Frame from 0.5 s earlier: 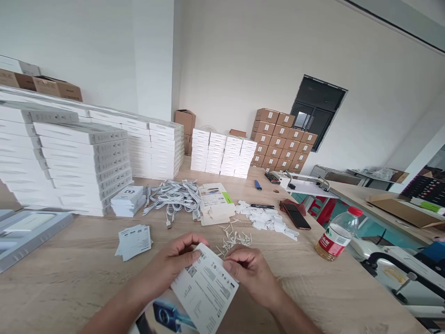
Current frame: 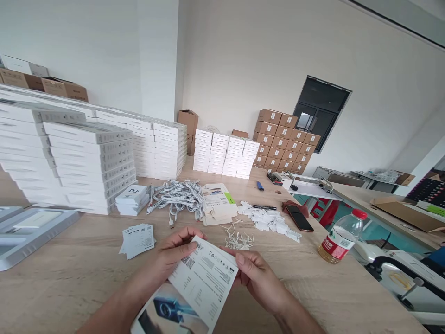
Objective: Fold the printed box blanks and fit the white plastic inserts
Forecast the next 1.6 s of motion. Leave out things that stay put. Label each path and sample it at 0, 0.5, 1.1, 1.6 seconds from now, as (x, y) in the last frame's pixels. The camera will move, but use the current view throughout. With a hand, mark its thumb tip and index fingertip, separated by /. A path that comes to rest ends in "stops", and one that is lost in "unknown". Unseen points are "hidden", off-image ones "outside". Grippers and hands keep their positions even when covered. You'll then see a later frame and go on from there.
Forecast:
white printed product box: (191, 291) (196, 287) (230, 238) (221, 244)
left hand: (201, 240)/(202, 240) (201, 236)/(203, 226) (200, 243)/(211, 240) (206, 253)/(212, 254)
right hand: (236, 256)/(219, 250) (232, 259)/(223, 242) (260, 228)/(254, 216) (251, 234)/(244, 223)

